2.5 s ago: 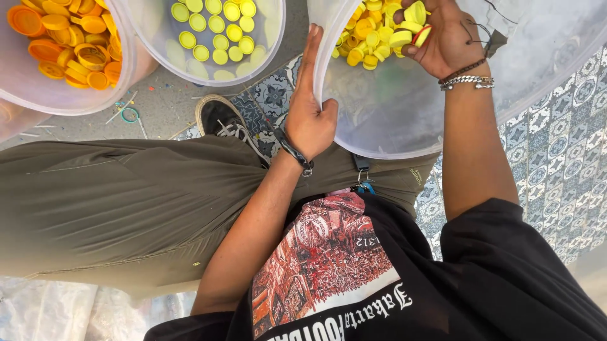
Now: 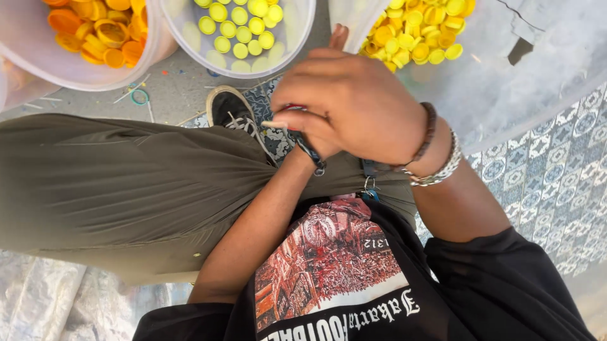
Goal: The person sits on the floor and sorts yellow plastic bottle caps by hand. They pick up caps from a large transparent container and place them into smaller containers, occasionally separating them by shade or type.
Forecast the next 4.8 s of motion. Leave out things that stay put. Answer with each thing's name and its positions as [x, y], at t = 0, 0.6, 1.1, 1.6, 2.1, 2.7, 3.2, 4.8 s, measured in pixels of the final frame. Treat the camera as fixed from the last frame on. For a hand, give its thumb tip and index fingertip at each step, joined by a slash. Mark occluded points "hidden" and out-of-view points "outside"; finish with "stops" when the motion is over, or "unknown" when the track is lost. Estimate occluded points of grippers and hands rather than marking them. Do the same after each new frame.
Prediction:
large transparent plastic container: [469, 57] [480, 74] [489, 60] [477, 52] [475, 58] [467, 64] [465, 55] [482, 43]
handful of pale yellow bottle caps: hidden hidden [448, 19] [459, 27] [454, 40] [434, 50] [415, 59] hidden
left hand: [372, 101]/[343, 44] [344, 106]/[342, 36] [343, 100]/[340, 28] [343, 101]/[334, 26] [342, 102]/[331, 31] [342, 103]/[334, 33] [342, 97]/[337, 26] [344, 94]/[338, 21]

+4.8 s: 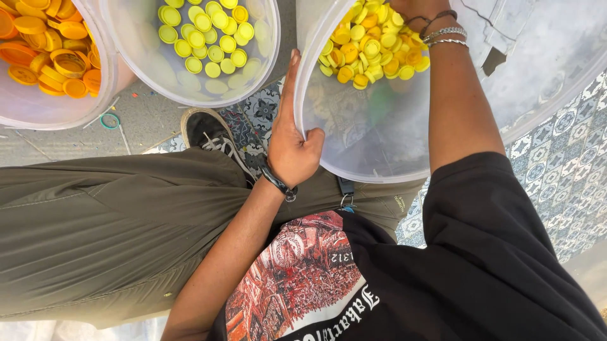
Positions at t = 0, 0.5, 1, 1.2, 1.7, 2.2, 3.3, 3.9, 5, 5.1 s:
large transparent plastic container: [446, 71] [444, 71] [423, 74] [398, 89] [394, 101] [440, 125] [450, 109] [448, 123] [445, 124] [441, 123]
pale yellow bottle cap: hidden [376, 117] [201, 152] [201, 152] [249, 174] [309, 202] hidden hidden hidden hidden
nested yellow bottle cap: hidden hidden hidden hidden hidden hidden hidden [334, 98] [332, 131] [329, 134]
left hand: [311, 126]/[293, 57] [321, 124]/[307, 53] [329, 119]/[313, 69] [327, 118]/[308, 51] [325, 121]/[305, 66] [329, 126]/[320, 68] [321, 131]/[314, 60] [320, 131]/[320, 69] [318, 126]/[317, 73] [317, 126]/[313, 77]

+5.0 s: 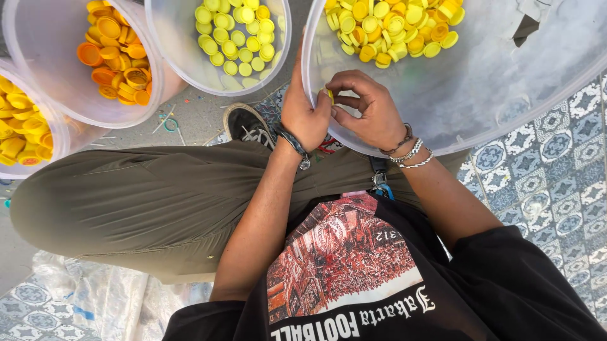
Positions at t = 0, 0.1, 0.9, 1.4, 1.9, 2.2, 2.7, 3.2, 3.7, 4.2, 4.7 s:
large transparent plastic container: [451, 62] [449, 63] [449, 77] [470, 72] [471, 67] [470, 69] [470, 73] [463, 74] [459, 73] [464, 73] [451, 63]
nested yellow bottle cap: [329, 95] [329, 99] [334, 115] [368, 90] [370, 88] [368, 85] [365, 81] [361, 80] [358, 79] [355, 79] [363, 79]
left hand: [318, 94]/[303, 40] [318, 94]/[303, 45] [322, 102]/[311, 54] [356, 90]/[359, 74] [368, 103]/[364, 73] [355, 98]/[365, 70] [346, 95]/[363, 66] [345, 101]/[359, 64] [342, 98]/[348, 65] [345, 97]/[348, 69] [352, 84]/[351, 73]
right hand: [334, 111]/[329, 86] [334, 113]/[328, 88] [334, 125]/[337, 106] [367, 106]/[372, 83] [386, 95]/[371, 71] [377, 96]/[372, 65] [368, 90]/[369, 72] [363, 94]/[357, 69] [368, 87]/[357, 62] [354, 91]/[348, 75] [360, 98]/[367, 64]

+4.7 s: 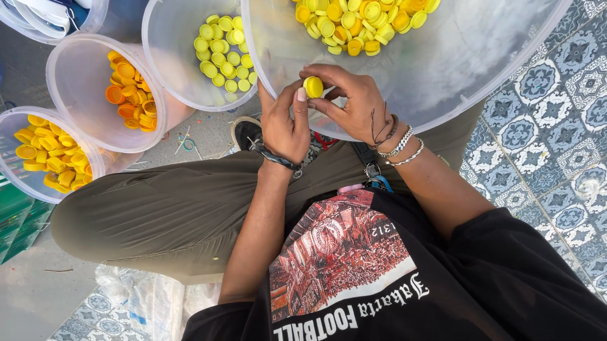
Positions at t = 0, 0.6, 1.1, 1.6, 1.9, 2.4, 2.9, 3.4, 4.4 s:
large transparent plastic container: [398, 52] [418, 56] [410, 59] [410, 59] [405, 59] [408, 60] [383, 48] [408, 27] [394, 10]
nested yellow bottle cap: [313, 87] [313, 94] [305, 99] [305, 106] [300, 107] [303, 102] [310, 108] hidden hidden
left hand: [303, 94]/[304, 83] [319, 108]/[311, 77] [308, 106]/[303, 88] [304, 107]/[308, 91] [305, 105]/[300, 89] [299, 98]/[305, 96] [299, 103]/[305, 93] [297, 116]/[251, 85] [292, 116]/[243, 79]
right hand: [313, 105]/[308, 74] [321, 90]/[316, 92] [323, 114]/[309, 88] [319, 121]/[300, 98] [310, 121]/[296, 95] [314, 113]/[296, 81] [312, 124]/[294, 94] outside [327, 8]/outside

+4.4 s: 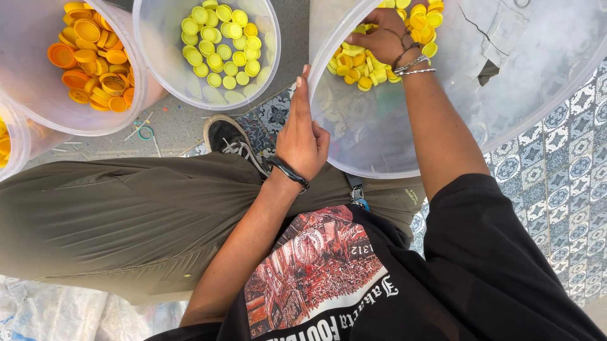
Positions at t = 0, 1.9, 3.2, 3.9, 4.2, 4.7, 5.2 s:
large transparent plastic container: [455, 74] [462, 69] [461, 62] [457, 57] [450, 57] [452, 67] [414, 57]
handful of pale yellow bottle caps: hidden hidden [364, 31] [359, 32] [374, 37] [350, 102] [420, 74]
left hand: [313, 127]/[295, 76] [321, 129]/[302, 76] [315, 125]/[295, 74] [316, 128]/[291, 76] [316, 126]/[288, 76] [336, 118]/[338, 106] [329, 113]/[336, 93]
right hand: [349, 40]/[353, 24] [373, 8]/[375, 11] [349, 34]/[353, 21] [361, 41]/[370, 28] [381, 43]/[382, 36] [347, 111]/[343, 104] [411, 84]/[420, 81]

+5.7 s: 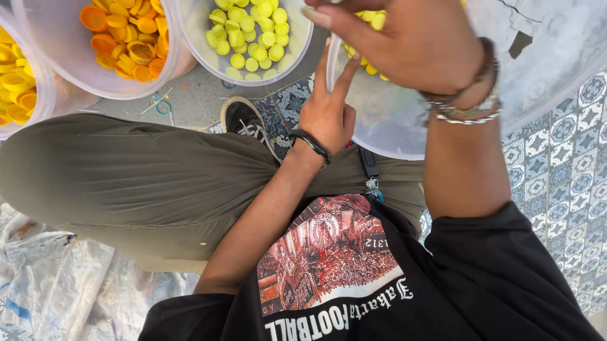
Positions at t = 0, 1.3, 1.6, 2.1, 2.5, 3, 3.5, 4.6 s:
large transparent plastic container: [474, 62] [489, 60] [494, 66] [488, 67] [486, 55] [485, 50] [488, 60] [493, 43]
handful of pale yellow bottle caps: hidden [385, 29] [421, 31] [419, 25] [419, 24] [418, 22] [417, 21] hidden
left hand: [345, 110]/[355, 65] [338, 108]/[323, 50] [338, 109]/[324, 50] [338, 110]/[324, 52] [336, 107]/[319, 51] [338, 108]/[324, 47] [334, 108]/[317, 47] [340, 109]/[316, 46]
right hand: [331, 27]/[325, 4] [388, 32]/[390, 20] [422, 36]/[425, 23] [407, 30]/[411, 19] [366, 36]/outside [371, 18]/[370, 15] [417, 21]/outside [348, 30]/[347, 25]

